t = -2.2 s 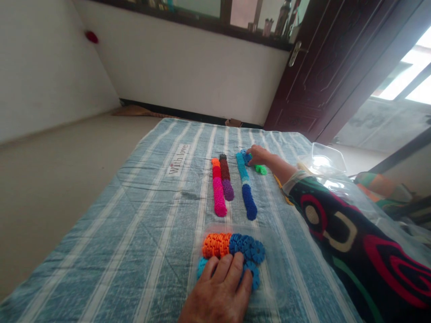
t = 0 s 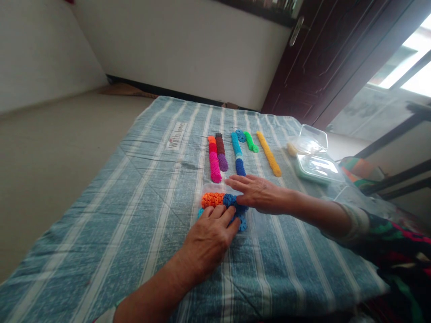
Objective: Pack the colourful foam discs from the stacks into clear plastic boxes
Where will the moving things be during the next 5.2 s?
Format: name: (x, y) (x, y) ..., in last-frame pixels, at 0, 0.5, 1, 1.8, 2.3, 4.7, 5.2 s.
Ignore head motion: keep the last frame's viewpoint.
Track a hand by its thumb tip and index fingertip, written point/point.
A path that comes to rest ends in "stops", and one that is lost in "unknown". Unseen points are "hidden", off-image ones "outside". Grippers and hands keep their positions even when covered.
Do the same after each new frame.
blue foam disc: (239, 205) (247, 209) stops
blue foam disc: (241, 137) (241, 137) (241, 137) (241, 137) (241, 137) (239, 135) (251, 185)
right hand: (241, 202)/(242, 206) (248, 216)/(245, 205) (246, 211)/(245, 201) (246, 213)/(249, 208) (249, 216)/(253, 211) (242, 140)/(241, 137) (251, 191)/(250, 192)

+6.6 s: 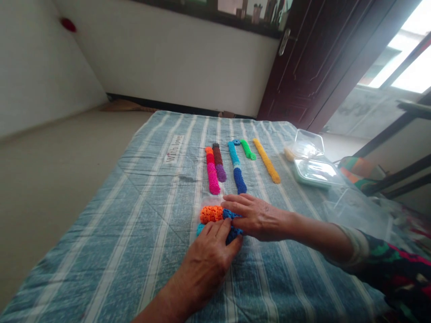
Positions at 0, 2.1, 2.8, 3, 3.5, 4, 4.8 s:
blue foam disc: (236, 142) (240, 141) (241, 231) (251, 237) (254, 237) hidden hidden
left hand: (234, 242)/(242, 237) (230, 244)/(238, 238) (232, 242)/(245, 233) (238, 246)/(246, 240) (224, 250)/(227, 235) (213, 247)/(218, 241) (225, 251)/(230, 237)
right hand: (236, 227)/(233, 227) (241, 145)/(242, 141) (252, 231)/(248, 242) (254, 228)/(251, 237) (262, 222)/(260, 226) (245, 267)/(241, 249) (256, 249)/(248, 223)

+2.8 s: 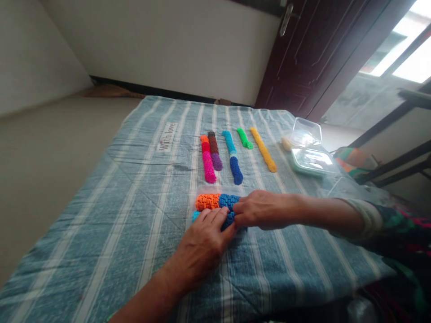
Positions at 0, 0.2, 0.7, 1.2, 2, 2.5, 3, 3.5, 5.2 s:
blue foam disc: (236, 218) (245, 223) (248, 224) hidden hidden hidden hidden hidden hidden
left hand: (226, 229)/(239, 220) (232, 232)/(240, 226) (218, 236)/(221, 222) (207, 234)/(213, 228) (219, 237)/(224, 224) (224, 235)/(228, 222) (226, 234)/(233, 225) (228, 237)/(234, 227) (195, 234)/(192, 206)
right hand: (246, 218)/(242, 228) (249, 215)/(245, 224) (256, 209)/(254, 213) (239, 251)/(236, 235) (249, 234)/(242, 210) (247, 237)/(241, 214) (250, 242)/(246, 224) (251, 243)/(246, 223) (257, 201)/(253, 190)

